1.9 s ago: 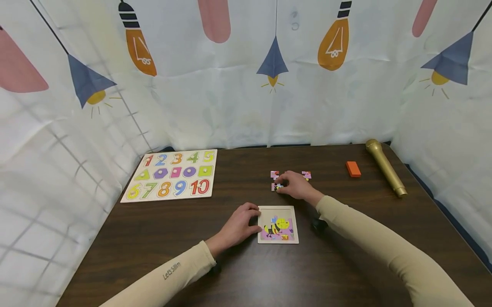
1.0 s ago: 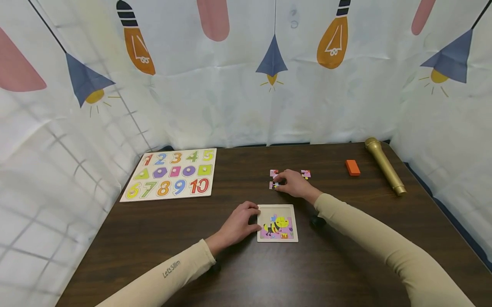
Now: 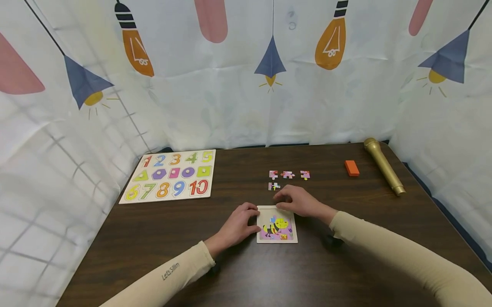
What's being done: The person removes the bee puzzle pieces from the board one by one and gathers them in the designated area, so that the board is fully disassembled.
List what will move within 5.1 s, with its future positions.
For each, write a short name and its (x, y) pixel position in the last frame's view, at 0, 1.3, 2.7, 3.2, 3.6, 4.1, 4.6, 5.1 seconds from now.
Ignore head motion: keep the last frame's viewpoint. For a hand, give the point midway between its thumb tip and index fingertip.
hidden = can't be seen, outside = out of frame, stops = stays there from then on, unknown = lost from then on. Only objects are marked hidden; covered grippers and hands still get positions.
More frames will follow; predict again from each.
blue and yellow jigsaw piece with bee wing and body: (274, 223) (275, 223) (275, 224) (275, 224) (276, 223) (281, 200) (290, 185) (290, 186)
right hand: (268, 205) (265, 228) (266, 226) (267, 226) (268, 225) (275, 201) (284, 186) (283, 186)

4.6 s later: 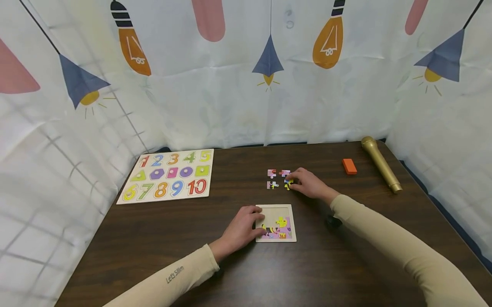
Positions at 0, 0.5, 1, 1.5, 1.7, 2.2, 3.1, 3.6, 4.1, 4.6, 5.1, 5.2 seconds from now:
right hand: (282, 185) (281, 185) (281, 185) (282, 186) (279, 199) (276, 226) stops

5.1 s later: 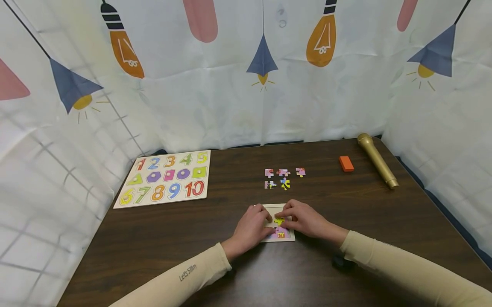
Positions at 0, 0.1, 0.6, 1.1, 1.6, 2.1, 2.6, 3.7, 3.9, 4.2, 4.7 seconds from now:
yellow and pink jigsaw piece with bee face: (280, 222) (280, 222) (280, 222) (298, 188) (301, 184) stops
left hand: (266, 229) (266, 229) (266, 230) (266, 228) (266, 228) (266, 228) (266, 228) (252, 228) (251, 230) stops
right hand: (272, 224) (272, 224) (273, 223) (293, 190) (295, 185) (295, 186) (295, 186) (267, 223) (262, 232) (256, 235) (255, 238)

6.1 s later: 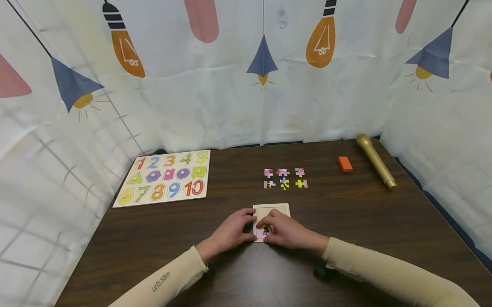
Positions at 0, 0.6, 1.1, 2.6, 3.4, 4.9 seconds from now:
pink corner jigsaw piece with bee tail: (261, 233) (261, 232) (261, 232) (266, 219) (270, 196) (269, 196)
right hand: (253, 237) (252, 236) (252, 236) (258, 221) (262, 198) (262, 198)

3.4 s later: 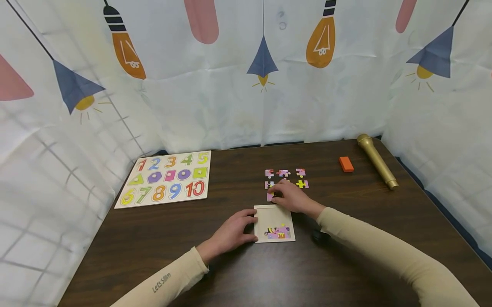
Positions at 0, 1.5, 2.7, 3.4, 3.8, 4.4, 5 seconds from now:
right hand: (263, 199) (262, 199) (266, 237) stops

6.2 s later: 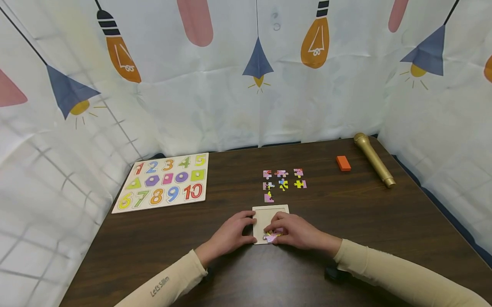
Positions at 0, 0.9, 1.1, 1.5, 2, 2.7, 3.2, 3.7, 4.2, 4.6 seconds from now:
pink edge jigsaw piece with bee belly and legs: (271, 237) (286, 197) stops
right hand: (261, 239) (281, 198) (280, 198) (280, 198) (280, 198) (280, 201) (273, 230) (274, 237) stops

